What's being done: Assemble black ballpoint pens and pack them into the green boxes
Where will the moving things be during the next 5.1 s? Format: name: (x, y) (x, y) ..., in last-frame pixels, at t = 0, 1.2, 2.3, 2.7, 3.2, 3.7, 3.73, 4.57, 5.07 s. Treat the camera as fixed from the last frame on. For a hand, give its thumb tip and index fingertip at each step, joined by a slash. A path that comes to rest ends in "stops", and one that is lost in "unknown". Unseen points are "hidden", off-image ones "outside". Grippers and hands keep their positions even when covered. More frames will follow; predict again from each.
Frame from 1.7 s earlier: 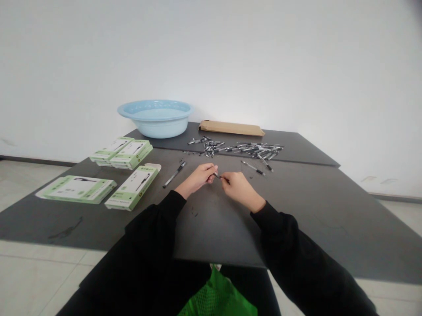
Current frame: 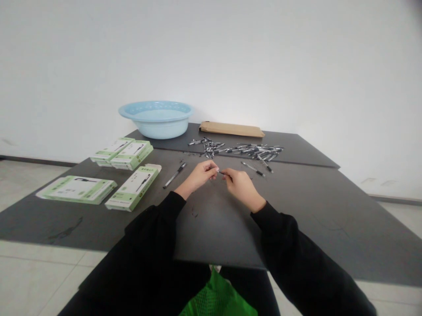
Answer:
thin black ink refill: (222, 174) (221, 178) (235, 192) (229, 188) (223, 186) stops
left hand: (220, 170)/(217, 172) (220, 169)/(214, 177) (215, 179)/(216, 179) (214, 176)/(214, 176) (210, 175)/(210, 177) (209, 171)/(209, 174) (209, 171)/(208, 174) (208, 170)/(209, 175) (204, 167)/(206, 171)
right hand: (227, 177)/(220, 174) (225, 181)/(220, 180) (230, 179)/(229, 176) (228, 178)/(227, 172) (223, 175)/(221, 172) (224, 163)/(221, 160) (222, 161)/(218, 158) (196, 144)/(196, 142) unknown

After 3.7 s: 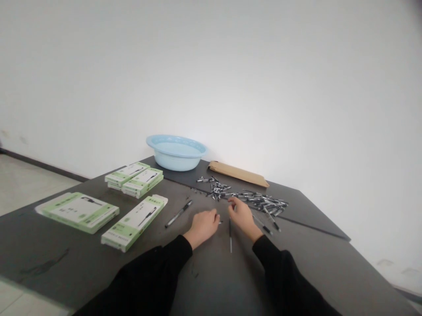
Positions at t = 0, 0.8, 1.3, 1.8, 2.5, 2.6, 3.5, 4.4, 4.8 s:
clear pen barrel with black grip: hidden (203, 181) (203, 180) (203, 178) (228, 215) (228, 216) (222, 210) (226, 208) (226, 210)
clear pen with black grip: (274, 222) (274, 222) (274, 222) (274, 222) (274, 222) (274, 222) (273, 217) (256, 217) (256, 216)
left hand: (217, 216)/(215, 219) (216, 215)/(216, 220) (213, 210)/(213, 215) (215, 211)/(213, 216) (224, 206)/(225, 219) (227, 209)/(226, 222) (225, 211)/(225, 214) stops
right hand: (231, 206)/(227, 203) (204, 181)/(204, 179) unknown

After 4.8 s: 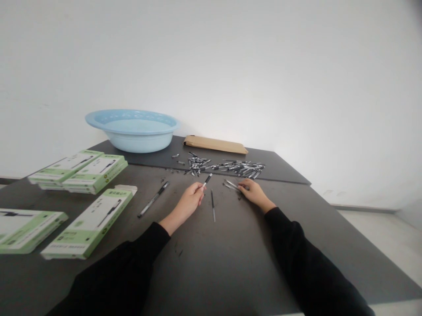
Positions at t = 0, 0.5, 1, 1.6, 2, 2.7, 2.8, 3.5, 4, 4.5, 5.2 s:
thin black ink refill: (213, 206) (213, 206) (213, 206) (213, 206) (213, 206) (213, 206) (213, 206) (254, 187) stops
clear pen barrel with black grip: (204, 185) (204, 186) (205, 187) (207, 186) (207, 187) (213, 194) (214, 195) (220, 201) stops
clear pen with black grip: hidden (247, 175) (246, 174) (232, 203) (230, 203) (229, 202) (229, 202) (247, 207) stops
left hand: (204, 189)/(206, 191) (205, 190)/(206, 193) (206, 190)/(206, 194) (206, 191)/(208, 193) (206, 191)/(208, 192) (210, 198)/(213, 201) (212, 200)/(215, 203) (218, 207)/(221, 207) stops
right hand: (242, 186)/(238, 185) (250, 179)/(244, 173) (245, 176)/(242, 177) (230, 204)/(226, 206) (230, 206)/(225, 202) (236, 201)/(233, 202) (236, 202)/(233, 203) (264, 179)/(261, 183) stops

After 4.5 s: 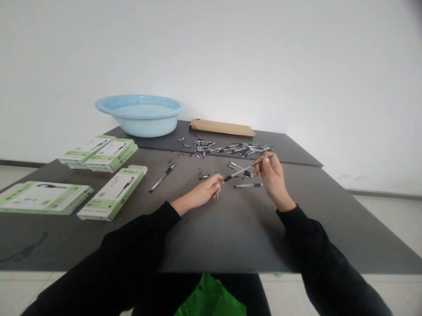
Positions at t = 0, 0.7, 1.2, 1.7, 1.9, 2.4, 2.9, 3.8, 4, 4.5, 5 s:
thin black ink refill: (254, 164) (254, 164) (243, 170) (214, 190) stops
clear pen barrel with black grip: (222, 181) (222, 182) (222, 182) (187, 151) (186, 150) (169, 143) (177, 147) (183, 150) (184, 150) (186, 163) (203, 170)
clear pen cap with black clip: (204, 177) (204, 177) (204, 177) (204, 177) (204, 177) (201, 177) (203, 170) (203, 180) (201, 187) (200, 186) (212, 171)
left hand: (220, 185)/(224, 185) (221, 186)/(223, 187) (222, 187)/(223, 188) (190, 156)/(191, 155) (186, 154)/(187, 154) (172, 148)/(173, 146) (179, 152)/(180, 150) (182, 156)/(184, 154) (182, 157)/(185, 155) (197, 166)/(195, 167) (209, 174)/(205, 181)
right hand: (265, 158)/(263, 161) (264, 159)/(262, 161) (249, 166)/(247, 167) (224, 175)/(219, 174) (211, 178)/(207, 174) (202, 178)/(200, 178) (204, 171)/(204, 168) (207, 185)/(204, 186) (206, 188)/(203, 190) (205, 188)/(204, 188) (211, 172)/(211, 173)

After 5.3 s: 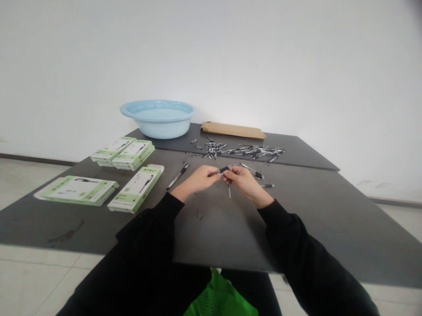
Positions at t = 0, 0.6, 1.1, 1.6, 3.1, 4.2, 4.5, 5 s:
clear pen barrel with black grip: (219, 171) (220, 175) (212, 170) (210, 172) (211, 164) (217, 174) stops
clear pen cap with black clip: (224, 176) (224, 178) (222, 175) (216, 181) stops
left hand: (221, 176)/(217, 182) (218, 178)/(216, 185) (211, 173)/(209, 179) (210, 175)/(208, 180) (212, 166)/(215, 173) (221, 176)/(221, 182) stops
right hand: (223, 172)/(224, 176) (222, 175)/(222, 175) (222, 176)/(222, 176) (223, 184)/(221, 182) (229, 172)/(226, 171) (238, 167)/(236, 166) stops

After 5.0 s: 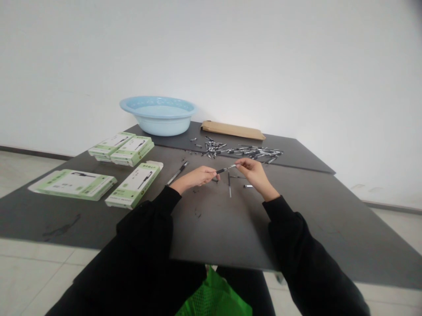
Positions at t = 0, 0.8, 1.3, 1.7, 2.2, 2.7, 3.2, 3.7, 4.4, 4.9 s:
clear pen barrel with black grip: (216, 173) (207, 163) (210, 167) (222, 173) (222, 173) (213, 162) (215, 168) (214, 163) (218, 162) (219, 162)
clear pen cap with black clip: (215, 180) (215, 180) (217, 176) (235, 166) (241, 165) (240, 165) (240, 166) (240, 166) (234, 168) (232, 167)
left hand: (219, 174)/(219, 180) (209, 165)/(211, 169) (213, 168)/(214, 172) (223, 173)/(225, 179) (223, 175)/(224, 178) (216, 168)/(216, 169) (220, 175)/(220, 168) (220, 167)/(219, 169) (228, 169)/(225, 167) (229, 169)/(230, 167)
right hand: (237, 166)/(236, 165) (224, 172)/(223, 171) (222, 178)/(220, 178) (237, 170)/(237, 170) (242, 169)/(241, 164) (237, 173)/(238, 172) (239, 173)/(239, 172) (242, 171)/(241, 171) (236, 168)/(237, 165) (235, 167)/(232, 165)

